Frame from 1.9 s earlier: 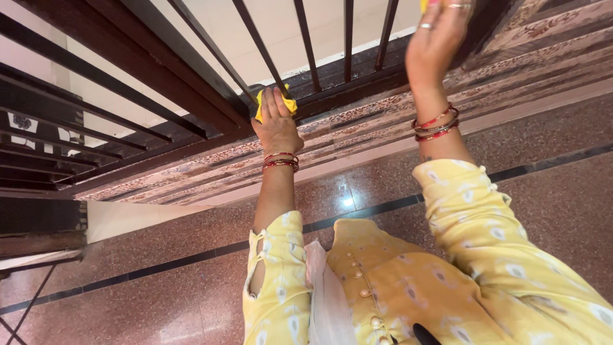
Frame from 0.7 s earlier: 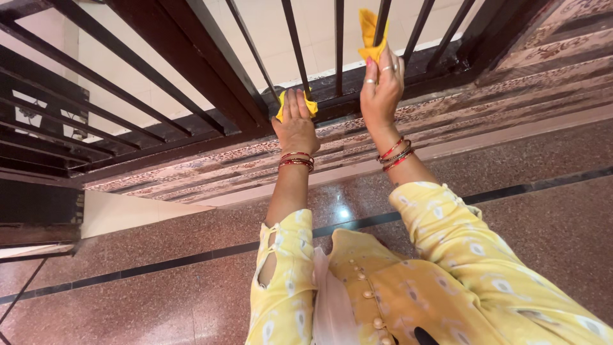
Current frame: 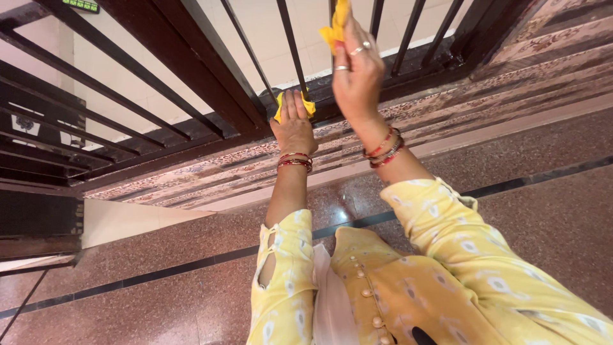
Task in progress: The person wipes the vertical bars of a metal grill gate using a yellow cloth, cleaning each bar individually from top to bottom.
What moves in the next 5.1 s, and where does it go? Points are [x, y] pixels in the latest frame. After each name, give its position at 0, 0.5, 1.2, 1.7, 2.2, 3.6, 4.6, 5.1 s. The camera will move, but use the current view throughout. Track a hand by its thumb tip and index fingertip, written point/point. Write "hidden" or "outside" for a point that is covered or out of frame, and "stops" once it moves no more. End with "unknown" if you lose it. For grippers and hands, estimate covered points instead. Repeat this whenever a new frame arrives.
yellow cloth: [295, 105] [295, 105] [283, 105] [285, 106] [283, 106] [298, 108] stops
yellow cloth: [336, 26] [332, 57] [292, 28] [301, 81] [250, 44] [329, 68] [364, 62] [412, 7]
left hand: [311, 138]/[293, 90] [310, 135]/[293, 90] [312, 135]/[302, 95] [316, 134]/[302, 92] [314, 136]/[305, 101] [313, 141]/[297, 93] stops
right hand: [346, 47]/[354, 17] [340, 78]/[343, 53] [300, 51]/[304, 15] [312, 93]/[311, 72] [279, 72]/[265, 47] [346, 85]/[330, 70] [374, 80]/[363, 65] [430, 28]/[424, 4]

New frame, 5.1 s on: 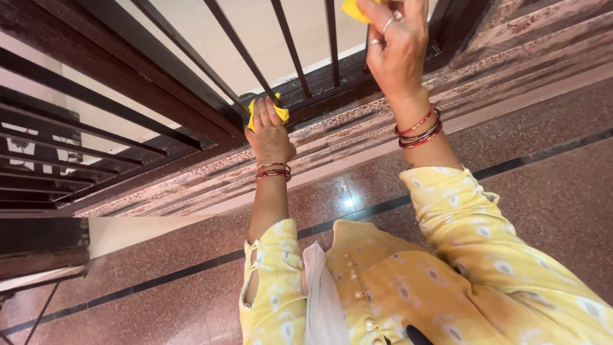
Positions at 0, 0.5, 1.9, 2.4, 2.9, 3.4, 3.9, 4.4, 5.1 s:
yellow cloth: [268, 111] [268, 112] [267, 113] [267, 116] [266, 117] [269, 118] [276, 130] [152, 124] [189, 147]
yellow cloth: [357, 10] [355, 64] hidden [423, 55] [409, 79] [317, 111] [304, 112] [297, 113] [295, 111]
left hand: [285, 143]/[263, 97] [285, 143]/[262, 98] [285, 142]/[262, 99] [285, 143]/[261, 102] [286, 145]/[260, 103] [288, 139]/[267, 104] [278, 142]/[274, 121] [158, 131]/[129, 124] [190, 147]/[156, 148]
right hand: [380, 28]/[367, 6] [369, 77]/[357, 67] [454, 8]/[456, 8] [428, 60]/[426, 57] [382, 96]/[382, 74] [303, 143]/[295, 134] [291, 146]/[275, 114] [296, 153]/[280, 116] [294, 152]/[279, 112]

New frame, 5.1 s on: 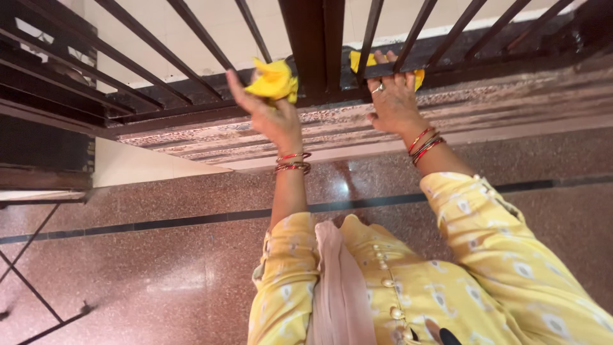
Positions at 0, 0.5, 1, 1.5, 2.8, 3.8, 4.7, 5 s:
yellow cloth: [273, 80] [271, 64] [281, 78] [239, 44] [255, 75] [174, 77] [208, 80] [145, 64]
yellow cloth: [387, 70] [388, 72] [388, 68] [392, 71] [373, 85] [263, 61] [246, 56] [249, 57]
left hand: [274, 80]/[238, 72] [269, 69]/[263, 55] [277, 87]/[274, 76] [240, 54]/[224, 36] [258, 88]/[241, 77] [175, 96]/[144, 71] [204, 88]/[193, 70] [147, 71]/[110, 53]
right hand: [369, 117]/[369, 67] [371, 117]/[366, 67] [369, 111]/[371, 62] [365, 106]/[371, 75] [380, 106]/[371, 86] [282, 85]/[258, 66] [263, 79]/[261, 59] [267, 81]/[262, 57]

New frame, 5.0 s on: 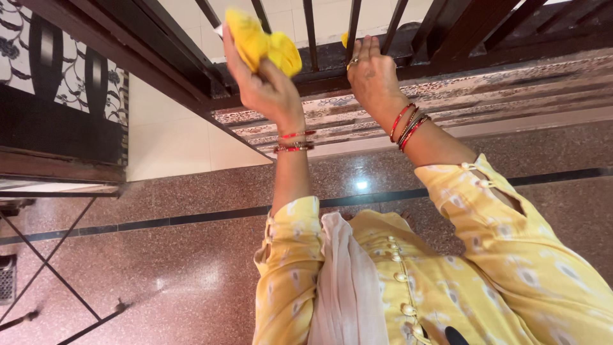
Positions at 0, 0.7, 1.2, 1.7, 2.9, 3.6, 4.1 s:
yellow cloth: [262, 46] [290, 66] [217, 23] [242, 57] [225, 80] [249, 72] [255, 73]
yellow cloth: [345, 40] [352, 39] [354, 43] [352, 40] [359, 37] [371, 73] [315, 83]
left hand: [259, 55]/[231, 33] [288, 68]/[279, 51] [218, 37]/[191, 9] [253, 63]/[235, 52] [235, 95]/[218, 77] [253, 82]/[256, 77] [259, 80]/[259, 76]
right hand: [362, 67]/[359, 40] [367, 64]/[366, 40] [368, 68]/[368, 48] [367, 69]/[367, 42] [372, 67]/[373, 41] [384, 89]/[376, 68] [309, 103]/[297, 85]

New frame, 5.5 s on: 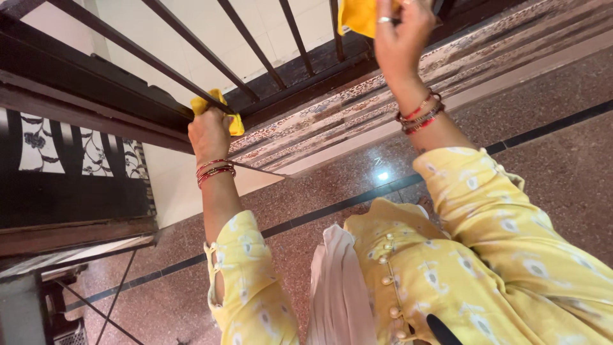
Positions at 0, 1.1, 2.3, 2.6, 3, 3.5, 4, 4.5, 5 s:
yellow cloth: [216, 108] [213, 112] [214, 111] [210, 110] [209, 112] [207, 111] [209, 115] [205, 109] [204, 104]
yellow cloth: [359, 15] [334, 20] [275, 39] [287, 61] [356, 36] [353, 33] [340, 49] [334, 68] [288, 78]
right hand: outside/[388, 8] [349, 9]/outside [288, 42]/[287, 8] [299, 65]/[294, 38] [373, 41]/[371, 24] [368, 47]/[357, 33] [356, 74]/[341, 51] [343, 94]/[335, 68] [315, 94]/[291, 81]

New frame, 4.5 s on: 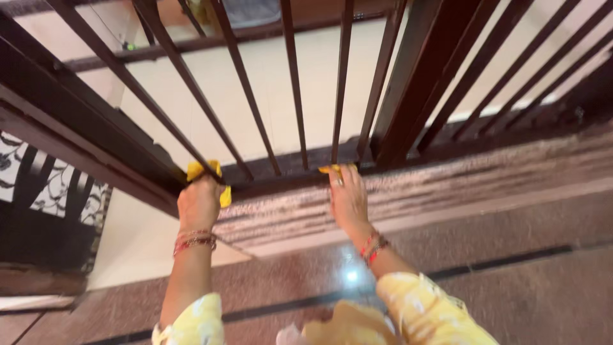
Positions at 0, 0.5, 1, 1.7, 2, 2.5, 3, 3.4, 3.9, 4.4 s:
yellow cloth: [209, 177] [209, 172] [209, 179] [209, 179] [207, 180] [206, 179] [205, 181] [198, 178] [222, 181] [221, 176]
yellow cloth: [332, 169] [291, 167] [336, 140] [318, 163] [284, 135] [296, 168] [251, 150] [264, 169] [266, 171] [262, 180]
left hand: [223, 186]/[214, 184] [224, 184]/[215, 179] [223, 189]/[213, 181] [223, 190]/[212, 177] [222, 191]/[213, 184] [221, 191]/[212, 181] [220, 192]/[208, 180] [211, 188]/[204, 175] [227, 186]/[222, 176] [228, 189]/[226, 173]
right hand: [336, 192]/[333, 169] [311, 186]/[293, 171] [349, 149]/[339, 138] [329, 169]/[318, 160] [300, 145]/[285, 133] [305, 183]/[291, 175] [263, 160]/[244, 148] [274, 183]/[257, 176] [275, 180]/[264, 166] [274, 178]/[267, 161]

